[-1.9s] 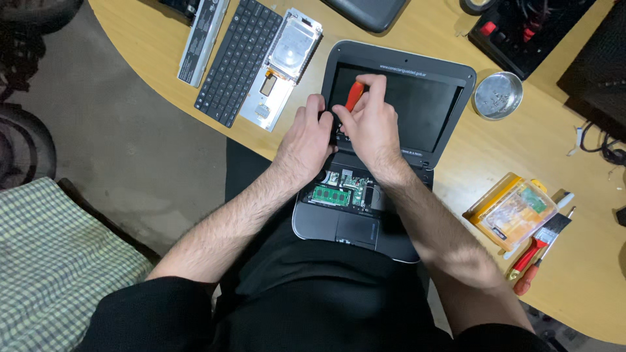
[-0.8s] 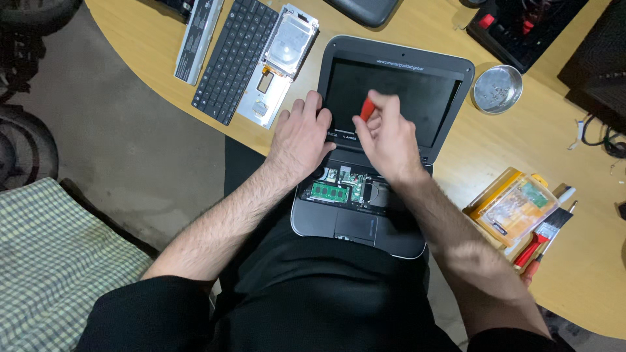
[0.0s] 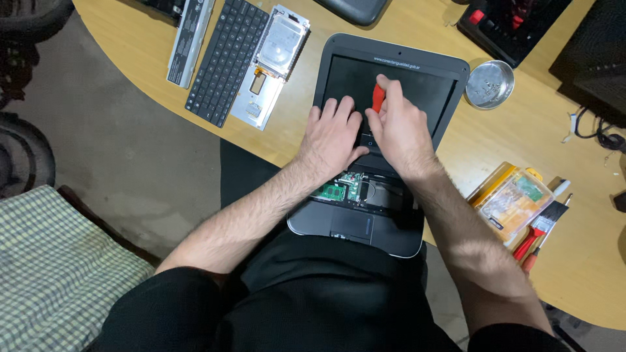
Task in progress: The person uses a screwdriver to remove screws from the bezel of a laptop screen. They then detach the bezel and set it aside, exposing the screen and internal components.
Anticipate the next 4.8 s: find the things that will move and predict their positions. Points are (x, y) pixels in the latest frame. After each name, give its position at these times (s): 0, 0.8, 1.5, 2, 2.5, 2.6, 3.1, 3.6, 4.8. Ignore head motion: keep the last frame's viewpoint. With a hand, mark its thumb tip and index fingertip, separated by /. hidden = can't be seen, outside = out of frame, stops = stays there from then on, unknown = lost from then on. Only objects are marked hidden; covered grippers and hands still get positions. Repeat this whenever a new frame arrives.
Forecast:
orange-handled precision screwdriver: (378, 101) (391, 104) (416, 119) (460, 154) (450, 161) hidden hidden hidden hidden
black laptop screen bezel: (388, 100) (390, 97) (392, 100) (391, 101) (390, 101) (390, 101) (395, 103) (400, 103) (388, 124)
left hand: (361, 151)/(354, 122) (363, 148)/(361, 121) (363, 151)/(366, 125) (362, 153)/(370, 134) (360, 154)/(366, 134) (357, 154)/(365, 133) (310, 122)/(314, 101) (328, 87)/(323, 43) (308, 127)/(309, 119)
right hand: (371, 113)/(380, 79) (383, 116)/(394, 86) (408, 126)/(425, 99) (450, 164)/(463, 139) (431, 158)/(441, 149) (428, 157)/(441, 153) (420, 165)/(432, 150) (422, 162)/(430, 152) (420, 160)/(430, 155)

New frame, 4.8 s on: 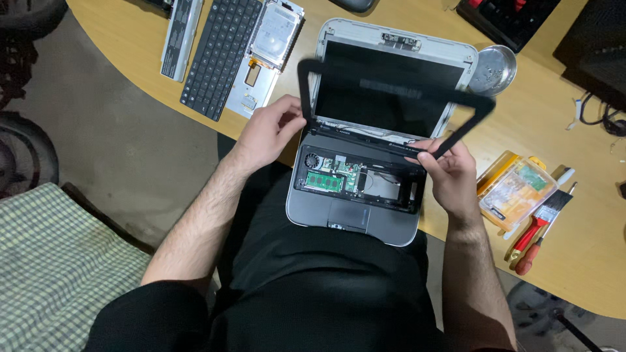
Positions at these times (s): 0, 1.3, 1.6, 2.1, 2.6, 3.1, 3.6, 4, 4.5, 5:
orange-handled precision screwdriver: hidden hidden hidden hidden hidden hidden hidden hidden (448, 151) (460, 169)
black laptop screen bezel: (386, 115) (390, 85) (386, 86) (388, 85) (384, 84) (387, 81) (389, 86) (386, 81) (382, 82) (379, 83)
left hand: (305, 119)/(305, 112) (310, 85)/(318, 100) (305, 85)/(314, 83) (298, 109)/(307, 80) (298, 117)/(305, 87) (287, 122)/(300, 98) (299, 115)/(301, 113) (303, 110)/(302, 115) (301, 108)/(302, 102) (303, 97)/(307, 118)
right hand: (419, 152)/(429, 147) (433, 128)/(448, 107) (431, 119)/(440, 102) (426, 124)/(448, 99) (424, 118)/(442, 100) (429, 128)/(440, 108) (431, 123)/(446, 103) (432, 123)/(439, 92) (437, 161)/(453, 149) (455, 176)/(451, 161)

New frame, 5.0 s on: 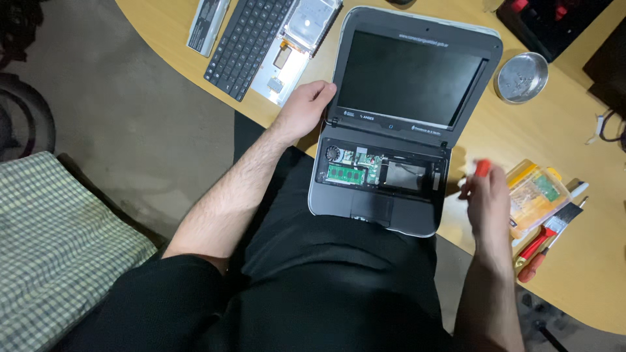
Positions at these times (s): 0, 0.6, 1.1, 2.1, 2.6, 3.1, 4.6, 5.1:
orange-handled precision screwdriver: (481, 171) (478, 214) (443, 151) (350, 146) (349, 151) (348, 147) (342, 177) (354, 149)
black laptop screen bezel: (412, 77) (396, 93) stops
partly disassembled small laptop: (389, 140) (390, 150) stops
left hand: (333, 84)/(333, 106) (324, 106)/(325, 100) (321, 126)/(324, 91) (320, 139)/(327, 97) stops
right hand: (476, 177)/(472, 162) (454, 210)/(463, 216) (428, 155)/(423, 154) (337, 150)/(343, 146) (340, 153)/(342, 151) (336, 149)/(342, 149) (333, 179)/(328, 165) (338, 152)/(343, 150)

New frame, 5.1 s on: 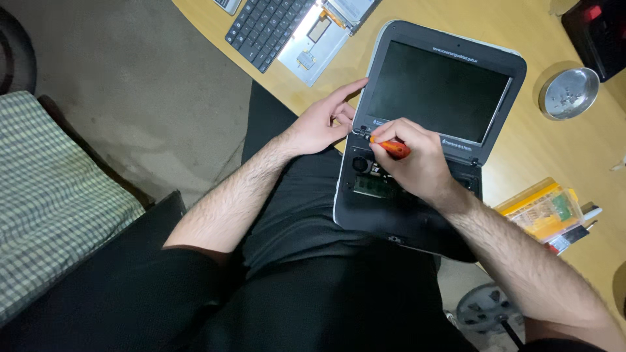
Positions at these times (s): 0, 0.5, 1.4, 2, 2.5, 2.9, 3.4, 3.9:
orange-handled precision screwdriver: (389, 147) (375, 137) (385, 138) (385, 127) (363, 135) (367, 148) (371, 146) (378, 152)
left hand: (349, 126)/(364, 80) (350, 125)/(365, 80) (351, 126)/(365, 80) (350, 126)/(365, 81) (353, 125)/(364, 79) (348, 125)/(367, 79) (348, 124)/(367, 78) (361, 120)/(359, 80)
right hand: (371, 147)/(377, 146) (371, 133)/(377, 139) (372, 138)/(371, 138) (374, 134)/(374, 131) (361, 140)/(365, 136) (379, 157)/(375, 158) (369, 156)/(374, 153) (374, 163)/(378, 159)

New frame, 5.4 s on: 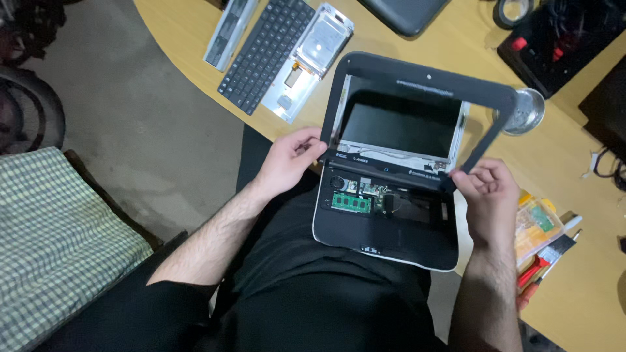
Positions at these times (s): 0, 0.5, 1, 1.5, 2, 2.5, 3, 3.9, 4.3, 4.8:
black laptop screen bezel: (413, 119) (385, 202) (373, 140) (353, 147) (328, 196) (323, 141) outside outside stops
left hand: (324, 145)/(331, 141) (302, 175)/(305, 171) (286, 160)/(283, 154) (287, 195)/(296, 175) (244, 159)/(280, 154) (246, 168)/(256, 156) outside (262, 110)/(264, 113) (325, 169)/(324, 151) (320, 160)/(332, 140)
right hand: (455, 174)/(468, 161) (453, 183)/(464, 194) (436, 180)/(448, 156) (429, 178)/(435, 155) (407, 207)/(403, 205) (428, 172)/(443, 150) (487, 165)/(488, 163) (470, 178)/(471, 177) (452, 190)/(455, 178) (430, 199)/(443, 184)

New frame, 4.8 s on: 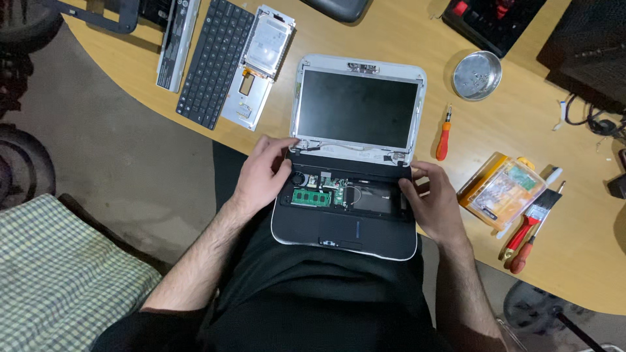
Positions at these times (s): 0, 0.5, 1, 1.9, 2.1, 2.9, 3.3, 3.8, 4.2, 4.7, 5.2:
orange-handled precision screwdriver: (444, 138) (444, 138) (444, 138) (425, 160) (426, 160) (423, 177) (421, 178) (441, 145) (466, 106) (450, 95) (442, 97)
partly disassembled small laptop: (350, 162) (351, 161) (351, 161) (348, 160) (349, 159) (347, 175) stops
left hand: (288, 161)/(295, 139) (304, 165)/(317, 152) (295, 143)/(291, 131) (292, 141)/(292, 118) (293, 140)/(294, 116) (292, 156)/(295, 133) (299, 139)/(293, 114) (405, 142)/(415, 102) (409, 151)/(420, 105) (409, 151)/(419, 105) (409, 156)/(419, 103)
right hand: (403, 180)/(414, 162) (401, 180)/(412, 163) (427, 159)/(445, 147) (403, 155)/(409, 154) (401, 156)/(407, 150) (400, 177)/(404, 174) (399, 174)/(404, 174) (434, 146)/(438, 133) (455, 105)/(473, 87) (446, 100)/(451, 90) (442, 93)/(442, 72)

